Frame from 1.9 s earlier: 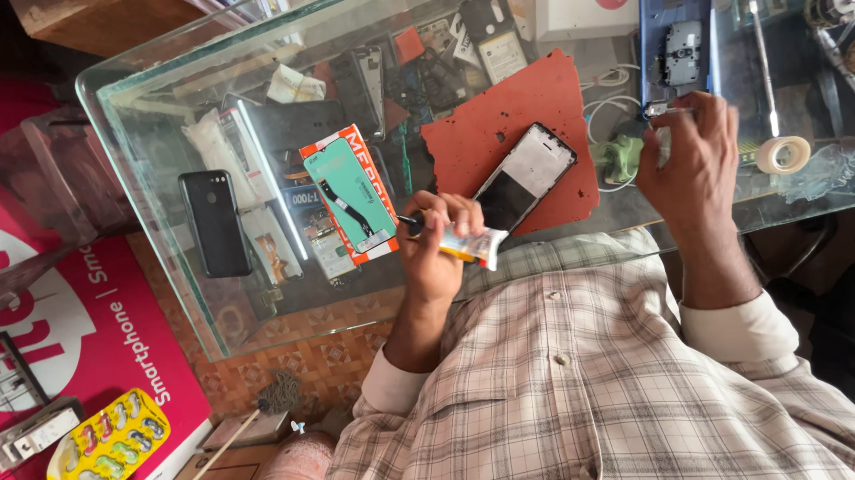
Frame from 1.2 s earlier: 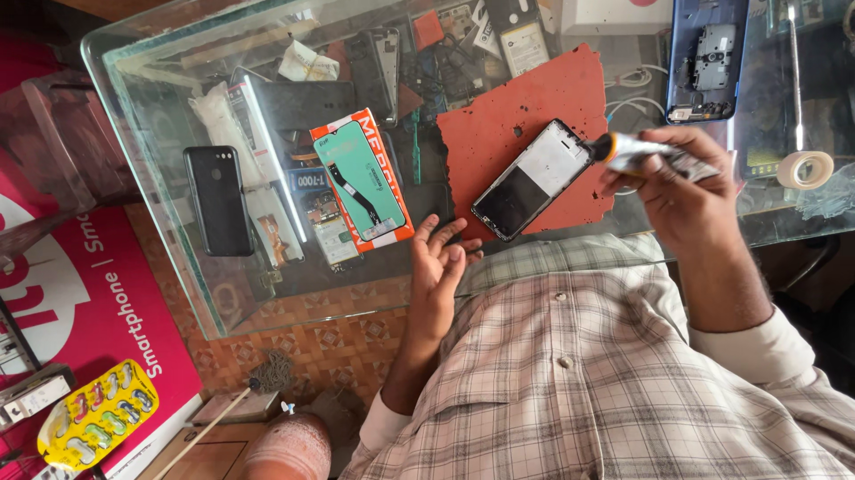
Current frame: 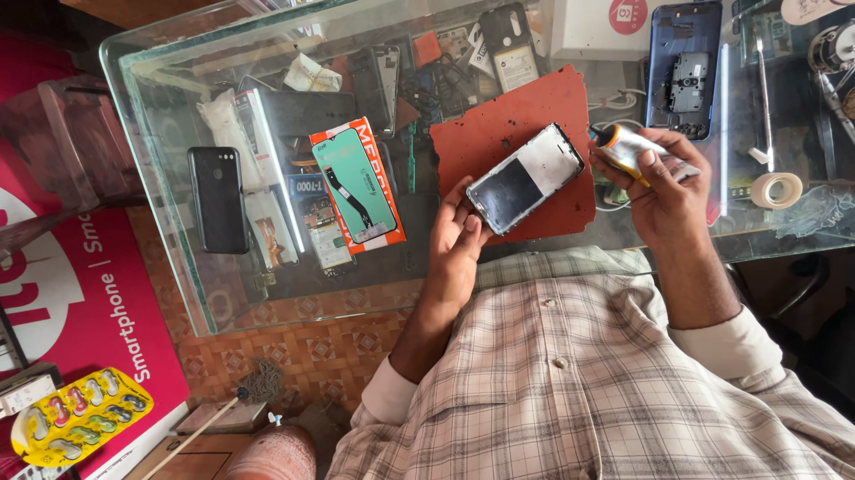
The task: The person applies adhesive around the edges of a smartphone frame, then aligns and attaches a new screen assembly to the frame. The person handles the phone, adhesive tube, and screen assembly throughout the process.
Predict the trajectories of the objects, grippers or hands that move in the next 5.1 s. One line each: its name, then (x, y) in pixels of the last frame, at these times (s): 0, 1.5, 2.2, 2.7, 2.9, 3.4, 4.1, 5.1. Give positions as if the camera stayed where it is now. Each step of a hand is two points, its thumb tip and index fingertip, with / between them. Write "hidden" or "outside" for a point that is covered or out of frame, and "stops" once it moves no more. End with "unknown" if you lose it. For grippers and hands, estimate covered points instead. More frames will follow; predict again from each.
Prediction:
yellow T-7000 adhesive tube: (641, 153) (521, 173) (525, 169) (544, 149) (549, 178) (553, 175) (575, 199) (549, 187)
black and silver phone frame: (525, 179) (492, 162) (502, 162) stops
left hand: (477, 220)/(470, 181) (414, 186)/(485, 133) (423, 185)/(487, 137) (424, 184)/(487, 137) (422, 182)/(488, 133) (423, 180)/(488, 134) stops
right hand: (647, 154)/(643, 136) (534, 181)/(512, 163) (541, 176)/(520, 161) (561, 158)/(541, 141) (561, 177)/(541, 169) (571, 179)/(549, 164) (591, 207)/(570, 191) (567, 193)/(542, 177)

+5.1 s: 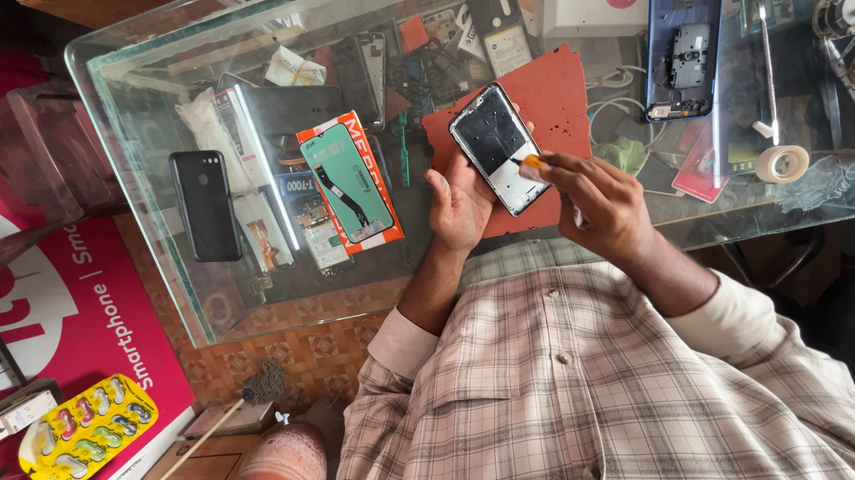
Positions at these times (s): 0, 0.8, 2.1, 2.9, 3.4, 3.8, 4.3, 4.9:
yellow T-7000 adhesive tube: (552, 177) (639, 155) (579, 175) (517, 195) (503, 234) (516, 244) stops
small white tube cap: (763, 128) (763, 128) (763, 128) (763, 128) (670, 183) (578, 236) (573, 241) (547, 242)
left hand: (424, 172)/(485, 123) (428, 153)/(474, 129) (446, 141)/(464, 117) (529, 191)/(531, 190) (537, 207)/(504, 239) (542, 219)/(515, 240) (549, 226)/(514, 245) (538, 231)/(510, 240)
right hand: (571, 182)/(545, 167) (629, 154)/(632, 139) (594, 184)/(571, 166) (675, 154)/(678, 140) (767, 133)/(759, 117) (582, 236)/(584, 220) (575, 246)/(573, 226) (546, 241)/(547, 235)

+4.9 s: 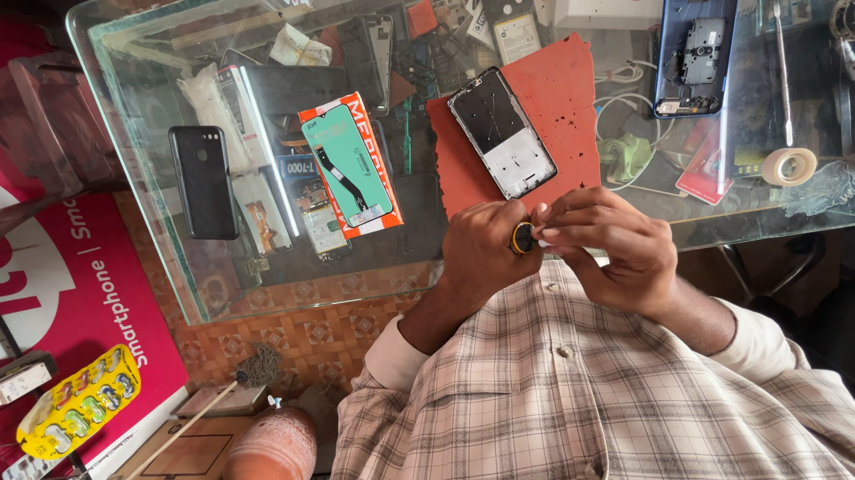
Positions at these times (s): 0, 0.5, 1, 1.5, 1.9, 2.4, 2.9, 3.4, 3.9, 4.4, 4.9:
yellow T-7000 adhesive tube: (518, 237) (531, 239) (537, 237) (504, 233) (509, 232) (641, 103) (805, 35) (807, 47) stops
small white tube cap: (550, 237) (551, 244) (554, 243) (564, 239) (630, 197) (705, 148) (775, 104) (772, 112) stops
new screen assembly with green back: (347, 165) (347, 165) (347, 165) (347, 165) (347, 165) (347, 165) (350, 155) (344, 160) (514, 181) (620, 187) (614, 189)
left hand: (541, 226)/(512, 234) (540, 208)/(515, 230) (539, 213)/(520, 226) (536, 211)/(525, 229) (549, 234)/(534, 232) (530, 199)/(511, 164) (381, 157)/(322, 153) (374, 168)/(326, 156) (531, 217)/(502, 161) (455, 89)/(460, 97) (453, 85)/(451, 116)
right hand: (549, 236)/(551, 230) (544, 255)/(563, 244) (556, 255)/(568, 263) (554, 255)/(572, 258) (562, 247)/(584, 247) (702, 157)/(669, 189) (800, 104)/(819, 111) (551, 193)/(559, 159) (508, 260)/(509, 166) (641, 200)/(595, 169) (645, 193)/(581, 176)

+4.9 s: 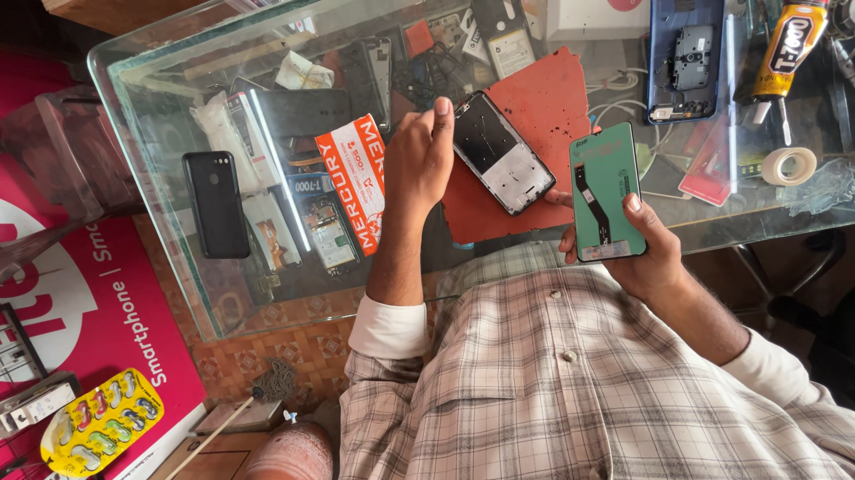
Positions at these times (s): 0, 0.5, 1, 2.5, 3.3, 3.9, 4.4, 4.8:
black and silver phone frame: (500, 152) (505, 150) (530, 162) (537, 171) (511, 189) (515, 201) (538, 219) (532, 218)
new screen assembly with green back: (607, 193) (636, 185) (658, 158) (655, 204) (614, 243) (609, 243) (585, 216) (583, 210)
left hand: (444, 100)/(445, 129) (440, 135)/(463, 116) (485, 191)/(500, 134) (505, 207)/(498, 142) (489, 232)/(482, 169) (510, 245)/(492, 153) (541, 262)/(526, 180) (536, 258)/(517, 179)
right hand: (637, 197)/(574, 182) (685, 199)/(611, 175) (694, 204)/(665, 146) (638, 270)/(661, 174) (613, 299)/(623, 206) (611, 298)/(616, 207) (579, 276)/(595, 181) (573, 269)/(592, 175)

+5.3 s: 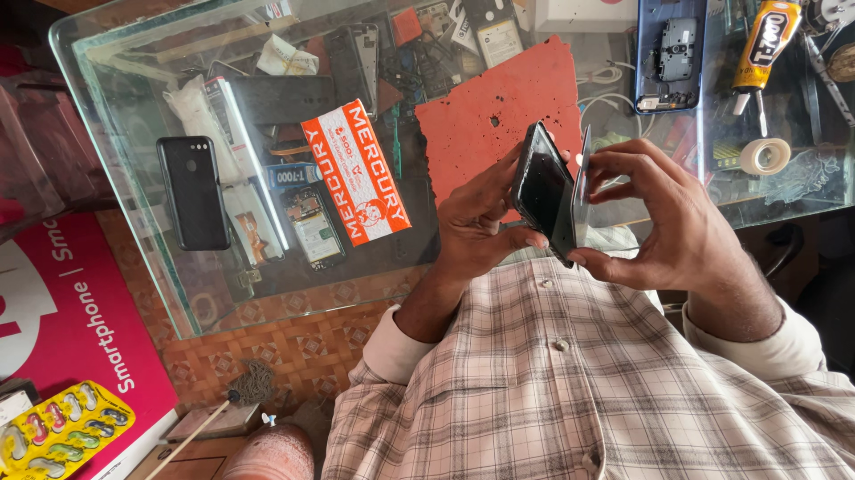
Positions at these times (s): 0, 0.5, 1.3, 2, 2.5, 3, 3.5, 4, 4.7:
black and silver phone frame: (542, 192) (543, 191) (554, 197) (544, 217) (505, 187) (509, 186) (510, 186) (508, 186) (508, 194)
new screen assembly with green back: (581, 191) (569, 194) (566, 197) (548, 215) (506, 184) (511, 183) (512, 183) (511, 182) (508, 192)
left hand: (540, 245)/(529, 161) (548, 251)/(538, 170) (560, 265)/(555, 181) (507, 243)/(528, 187) (445, 178)/(507, 128) (453, 179)/(510, 130) (463, 177)/(491, 129) (465, 174)/(489, 132) (442, 181)/(510, 134)
right hand: (571, 255)/(588, 159) (560, 258)/(576, 157) (563, 267)/(573, 181) (600, 276)/(574, 173) (551, 261)/(571, 241) (559, 240)/(563, 241) (539, 268)/(558, 237) (543, 245)/(551, 236) (561, 262)/(585, 226)

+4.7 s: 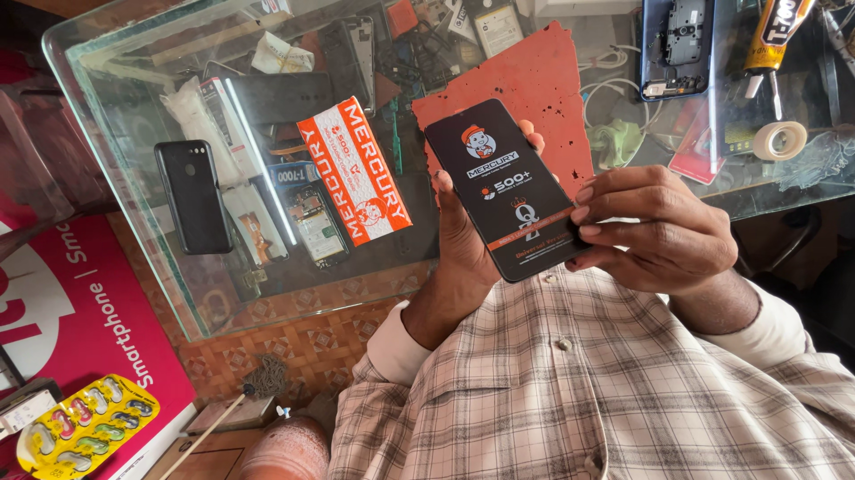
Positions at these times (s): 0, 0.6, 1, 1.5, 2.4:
black and silver phone frame: (505, 192) (504, 190) (504, 188) (503, 204) (565, 241)
new screen assembly with green back: (505, 189) (505, 188) (504, 185) (505, 206) (565, 247)
left hand: (438, 180)/(507, 130) (445, 179)/(509, 131) (446, 196)/(497, 128) (509, 210)/(507, 168) (561, 254)/(552, 225)
right hand: (560, 260)/(584, 223) (555, 255)/(573, 234) (558, 258)/(533, 247) (617, 253)/(617, 210) (613, 246)/(607, 198)

